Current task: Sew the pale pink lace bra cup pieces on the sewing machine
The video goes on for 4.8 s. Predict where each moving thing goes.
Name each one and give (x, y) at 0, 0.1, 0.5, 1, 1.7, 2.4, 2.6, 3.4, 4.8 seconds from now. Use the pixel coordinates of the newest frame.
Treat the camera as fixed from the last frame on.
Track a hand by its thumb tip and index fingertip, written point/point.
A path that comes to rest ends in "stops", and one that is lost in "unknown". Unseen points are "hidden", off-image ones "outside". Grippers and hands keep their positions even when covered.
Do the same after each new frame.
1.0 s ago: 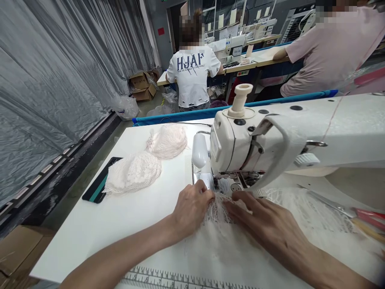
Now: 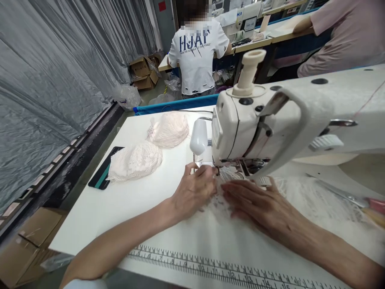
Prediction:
pale pink lace and mesh bra cup piece: (219, 201) (223, 197) (224, 200) (224, 200) (223, 199) (221, 186) (218, 178) (214, 172) (210, 240)
left hand: (218, 190)/(217, 187) (226, 214)/(218, 204) (217, 207)/(219, 207) (215, 210)/(223, 214) (221, 217)/(227, 219) (221, 205)/(227, 201) (219, 193)/(224, 186) (213, 190)/(216, 191) (220, 214)/(215, 197)
right hand: (237, 210)/(224, 197) (234, 241)/(226, 211) (234, 219)/(233, 217) (242, 223)/(232, 225) (240, 227)/(232, 229) (235, 225)/(226, 205) (233, 208)/(223, 184) (236, 211)/(226, 194) (225, 222)/(223, 205)

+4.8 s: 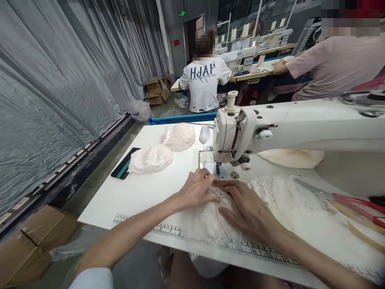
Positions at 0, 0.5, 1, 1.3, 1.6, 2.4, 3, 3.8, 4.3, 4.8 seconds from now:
pale pink lace and mesh bra cup piece: (211, 217) (217, 247) outside outside outside outside outside outside outside outside
left hand: (219, 198)/(216, 185) (219, 227)/(215, 199) outside/(225, 264) outside outside outside outside outside outside outside
right hand: (223, 202)/(222, 190) (223, 222)/(231, 229) outside outside outside outside outside outside outside outside

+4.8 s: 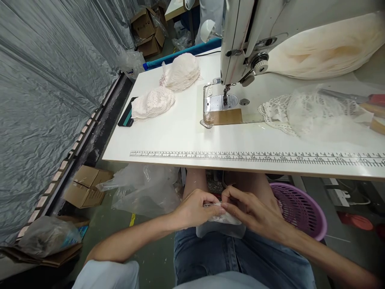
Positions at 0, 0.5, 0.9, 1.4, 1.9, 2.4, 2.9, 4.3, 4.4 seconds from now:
pale pink lace and mesh bra cup piece: (221, 218) (218, 211) (219, 217) (221, 220) (227, 223) (220, 217) (227, 225) (228, 220) (228, 220)
left hand: (228, 210)/(222, 217) (213, 201)/(210, 205) (213, 201)/(205, 205) (217, 204)/(206, 208) (215, 198)/(202, 201) (212, 196)/(200, 197) (215, 198)/(204, 200) stops
right hand: (223, 202)/(226, 209) (224, 214)/(229, 218) (232, 218)/(231, 222) (237, 225)/(238, 226) (249, 230)/(243, 227) (245, 236)/(240, 233) (255, 246)/(245, 235) (250, 233)/(248, 230) (253, 236)/(248, 230)

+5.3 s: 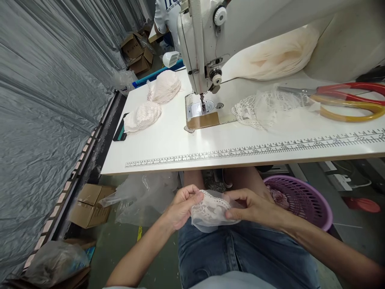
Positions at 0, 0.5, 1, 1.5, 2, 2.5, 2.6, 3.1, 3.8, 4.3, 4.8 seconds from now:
pale pink lace and mesh bra cup piece: (212, 210) (217, 218) (210, 206) (188, 140) (194, 129) (195, 121) (194, 120) (194, 119) (191, 107) stops
left hand: (204, 193)/(199, 199) (207, 194)/(201, 200) (206, 182)/(200, 186) (197, 117)/(193, 121) (194, 111)/(203, 118) (197, 114)/(205, 110) (198, 111)/(203, 109) (198, 107)/(198, 111) (191, 119)/(197, 119) (204, 128)/(202, 118) (205, 127)/(204, 121)
right hand: (227, 217)/(227, 216) (228, 197)/(219, 185) (230, 199)/(222, 201) (208, 126)/(203, 133) (208, 116)/(200, 124) (211, 111)/(204, 117) (212, 109)/(205, 114) (211, 108)/(206, 112) (211, 109)/(206, 114) (210, 111)/(207, 117) (208, 113)/(207, 120)

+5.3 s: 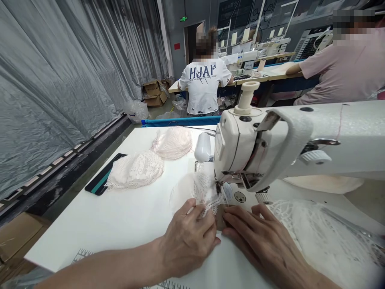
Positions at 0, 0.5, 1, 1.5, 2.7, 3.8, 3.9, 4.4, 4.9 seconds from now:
pale pink lace and mesh bra cup piece: (200, 191) (197, 187) (194, 190) (212, 280) hidden hidden hidden outside hidden
left hand: (221, 238)/(217, 221) (220, 236)/(217, 211) (223, 250)/(217, 218) (229, 265)/(221, 225) unknown
right hand: (230, 222)/(222, 220) (232, 215)/(221, 214) (229, 213)/(224, 207) (228, 250)/(236, 254) unknown

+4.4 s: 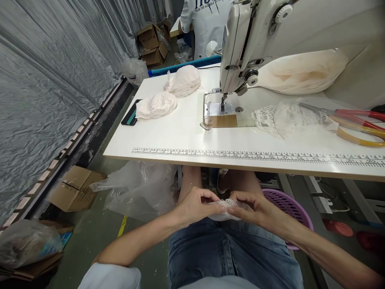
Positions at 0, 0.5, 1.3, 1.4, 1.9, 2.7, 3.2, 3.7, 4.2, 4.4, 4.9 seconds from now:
pale pink lace and mesh bra cup piece: (225, 210) (223, 208) (225, 203) (223, 200) (219, 198) (209, 168) (210, 131) (213, 125) (216, 126) (216, 119) (215, 115)
left hand: (228, 208)/(225, 209) (224, 201)/(221, 203) (224, 194)/(222, 198) (222, 191)/(221, 195) (218, 188)/(217, 192) (215, 148)/(208, 154) (224, 115)/(219, 119) (224, 114)/(216, 112) (223, 119)/(220, 120) (221, 114)/(222, 115) (219, 108)/(222, 109)
right hand: (227, 209)/(238, 215) (228, 211)/(234, 217) (226, 204)/(236, 209) (225, 199)/(234, 206) (221, 192)/(231, 200) (221, 162)/(232, 175) (246, 114)/(230, 116) (240, 121)/(226, 121) (240, 117)/(224, 119) (238, 117)/(225, 119) (234, 117)/(225, 117)

